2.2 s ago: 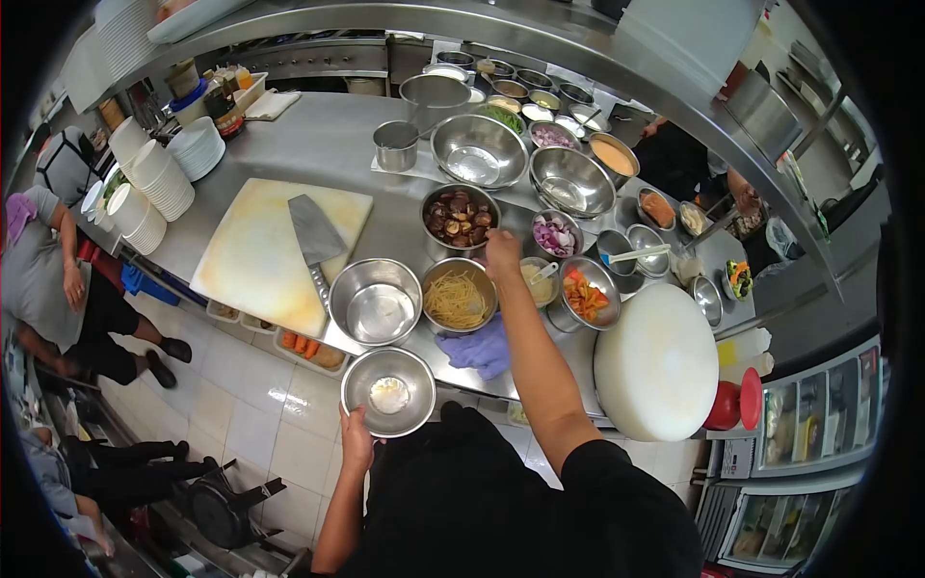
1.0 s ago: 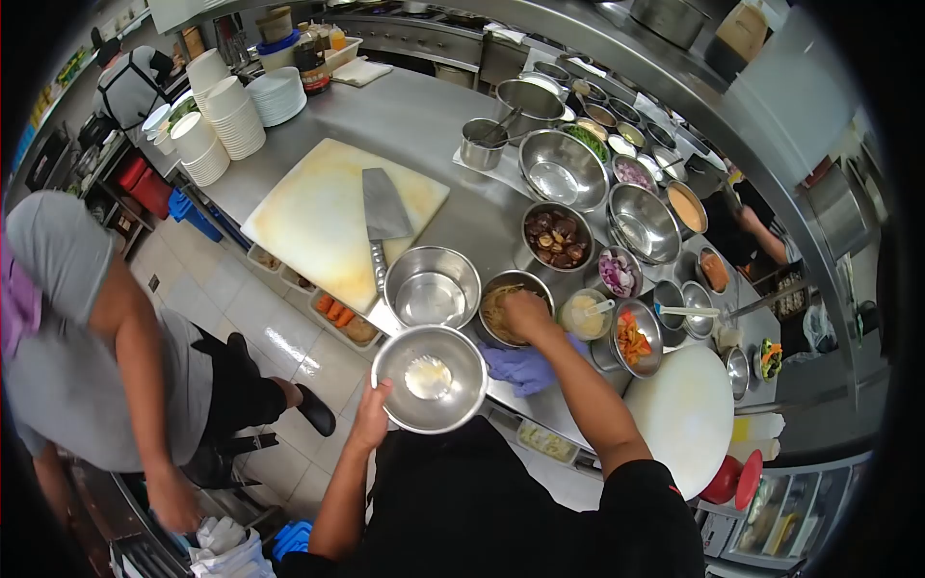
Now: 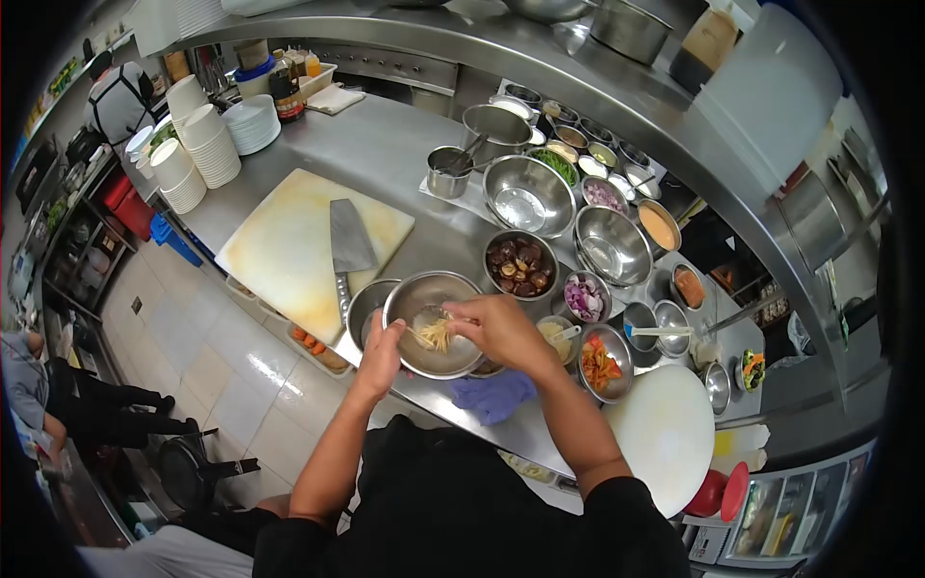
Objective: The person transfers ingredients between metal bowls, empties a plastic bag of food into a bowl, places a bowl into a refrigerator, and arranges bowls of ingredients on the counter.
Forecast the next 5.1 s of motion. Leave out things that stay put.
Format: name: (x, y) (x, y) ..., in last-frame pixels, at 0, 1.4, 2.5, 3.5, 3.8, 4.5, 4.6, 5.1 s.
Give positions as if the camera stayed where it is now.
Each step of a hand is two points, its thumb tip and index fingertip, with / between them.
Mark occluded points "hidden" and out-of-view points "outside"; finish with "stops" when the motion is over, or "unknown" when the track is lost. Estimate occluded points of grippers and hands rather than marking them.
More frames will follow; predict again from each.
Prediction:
shallow steel bowl with minced garlic: (435, 325) (383, 292) (641, 338) (728, 345) (739, 339) (729, 346) stops
deep straight-sided steel pot: (370, 311) (370, 311) (370, 311) (370, 311) (370, 311) (381, 350) stops
left hand: (398, 320)/(402, 310) (342, 283)/(353, 279) (576, 327)/(580, 322) (419, 441)/(413, 431) (348, 398)/(340, 392) (343, 366)/(336, 373) (339, 371)/(332, 377) (332, 371)/(318, 380)
right hand: (458, 325)/(457, 311) (465, 347)/(466, 344) (666, 345)/(669, 348) (732, 359)/(735, 365) (734, 338)/(732, 343) (511, 419)/(506, 388) (511, 414)/(505, 385) (530, 438)/(524, 423)

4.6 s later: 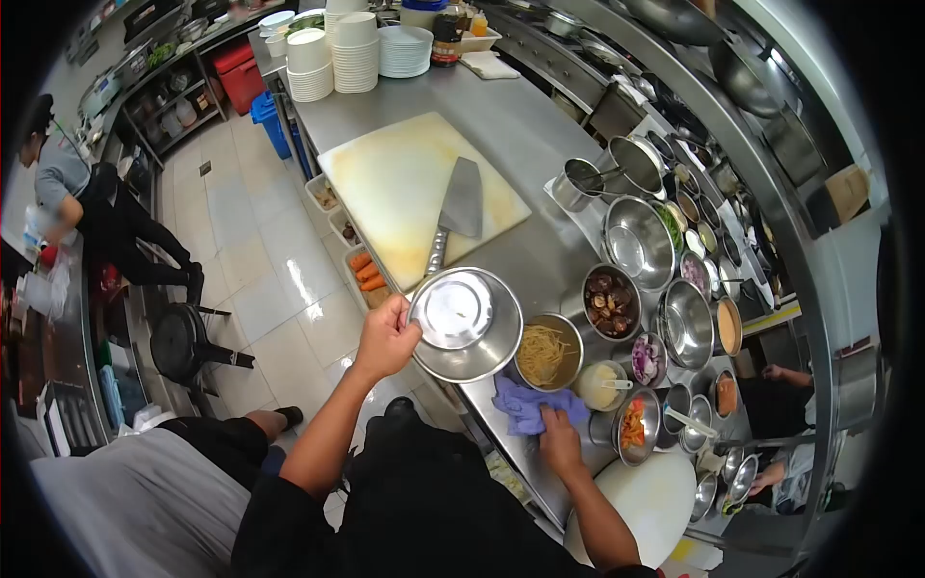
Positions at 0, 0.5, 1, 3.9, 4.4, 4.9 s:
deep straight-sided steel pot: (464, 324) (479, 330) (623, 423) hidden hidden hidden
left hand: (416, 323)/(406, 326) (420, 322)/(402, 325) (563, 394)/(550, 401) unknown
right hand: (537, 434)/(545, 406) (560, 466)/(561, 450) (585, 388)/(590, 387) unknown

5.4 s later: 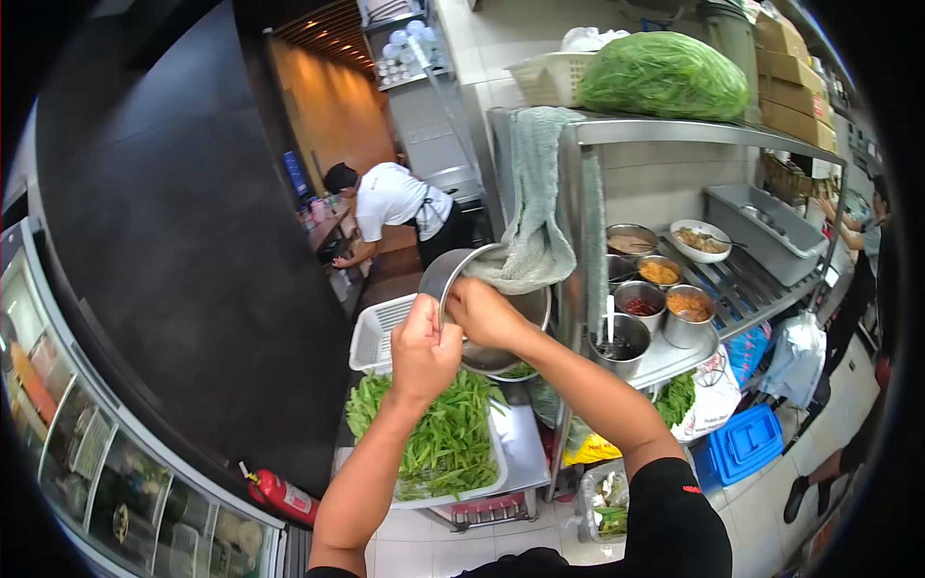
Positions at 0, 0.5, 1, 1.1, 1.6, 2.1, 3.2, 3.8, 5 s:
deep straight-sided steel pot: (484, 308) (486, 279) (339, 328) (307, 350) outside hidden hidden hidden hidden
left hand: (444, 321)/(436, 329) (460, 305)/(453, 314) (300, 360)/(296, 368) (268, 388)/(264, 397) outside unknown
right hand: (441, 302)/(442, 299) (450, 282)/(437, 274) (496, 301)/(495, 312) (507, 307)/(503, 315) (334, 565)/(339, 559) outside unknown

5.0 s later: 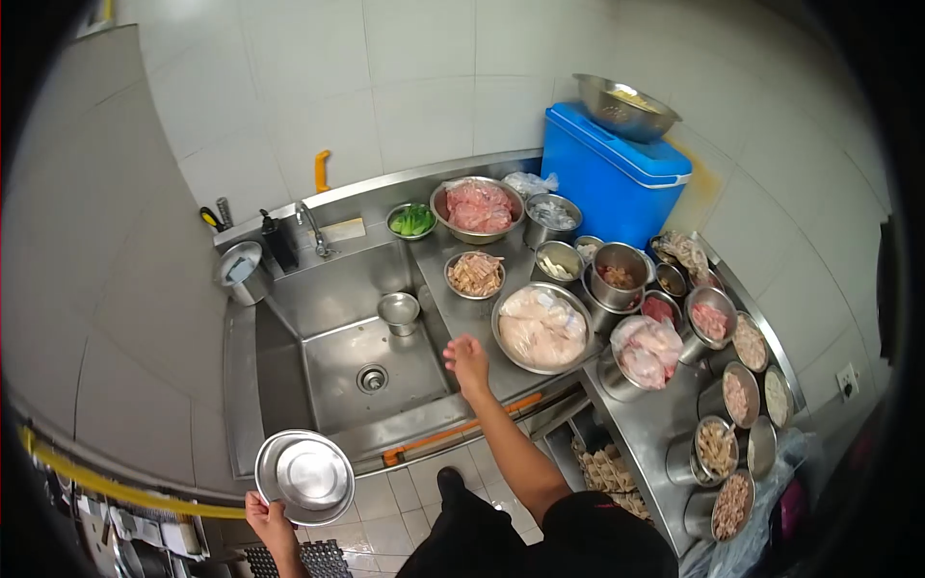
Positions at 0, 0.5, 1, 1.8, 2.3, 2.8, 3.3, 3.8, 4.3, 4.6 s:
deep straight-sided steel pot: (305, 477) (349, 362) (369, 333) (398, 290) (456, 272) stops
small shallow steel bowl: (474, 275) (476, 274) (461, 274) (430, 274) (492, 250) (456, 254) (486, 232) (446, 252) (368, 333) (364, 340)
pile of sliced meat strips: (474, 273) (476, 274) (461, 275) (434, 276) (495, 253) (461, 264) (454, 277) stops
left hand: (278, 500)/(270, 502) (315, 378)/(309, 377) unknown
right hand: (458, 339)/(454, 336) (470, 290)/(472, 293) unknown

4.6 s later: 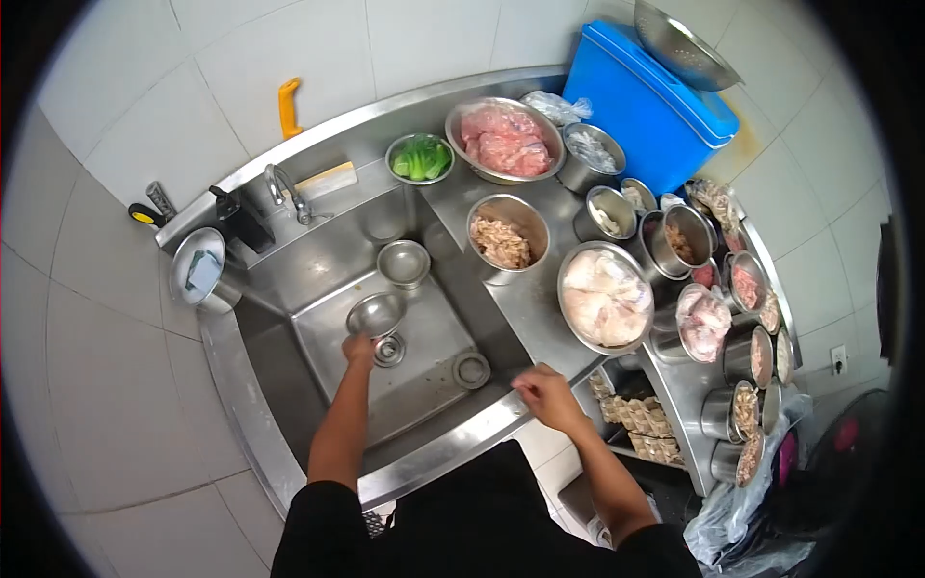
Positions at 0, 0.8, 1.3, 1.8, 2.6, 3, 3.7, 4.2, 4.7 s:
small shallow steel bowl: (376, 315) (405, 259) stops
round metal sink strainer: (470, 370) (470, 370) (470, 370) (467, 367) (386, 346) stops
left hand: (365, 335)/(358, 335) (387, 293)/(385, 291) (433, 380)/(437, 378) (454, 368)/(450, 365) (316, 211)/(330, 209) (309, 208)/(324, 205) (288, 214)/(294, 209) (343, 247)/(326, 209) (392, 227)/(366, 216)
right hand: (520, 388)/(517, 385) (723, 362)/(719, 350) (744, 267)/(740, 269) (743, 302)/(742, 303) (637, 278)/(635, 275) (343, 243)/(333, 232) (294, 244)/(296, 236) (601, 159)/(588, 153) (719, 209)/(727, 193)

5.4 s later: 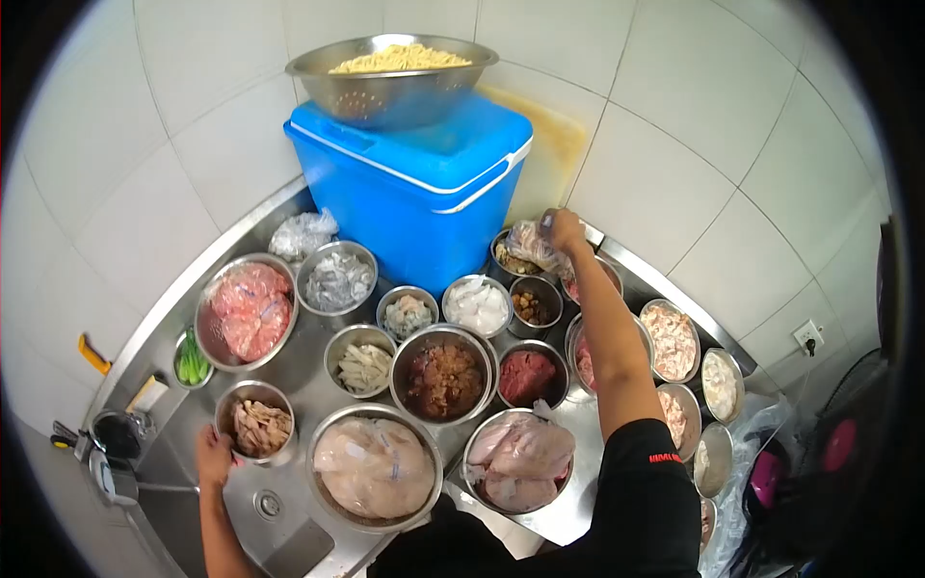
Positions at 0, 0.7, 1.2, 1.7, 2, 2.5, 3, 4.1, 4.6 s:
deep straight-sided steel pot: (256, 422) (244, 446) (272, 528) outside hidden hidden hidden hidden hidden
pile of sliced meat strips: (260, 428) (242, 444) (254, 521) outside hidden hidden hidden hidden hidden
clear plastic bag of meat strips: (533, 244) (625, 232) outside outside hidden hidden hidden hidden hidden
left hand: (228, 439)/(228, 440) (214, 461)/(213, 466) (223, 542)/(219, 526) outside unknown
right hand: (543, 229)/(548, 217) (659, 159)/(654, 171) unknown

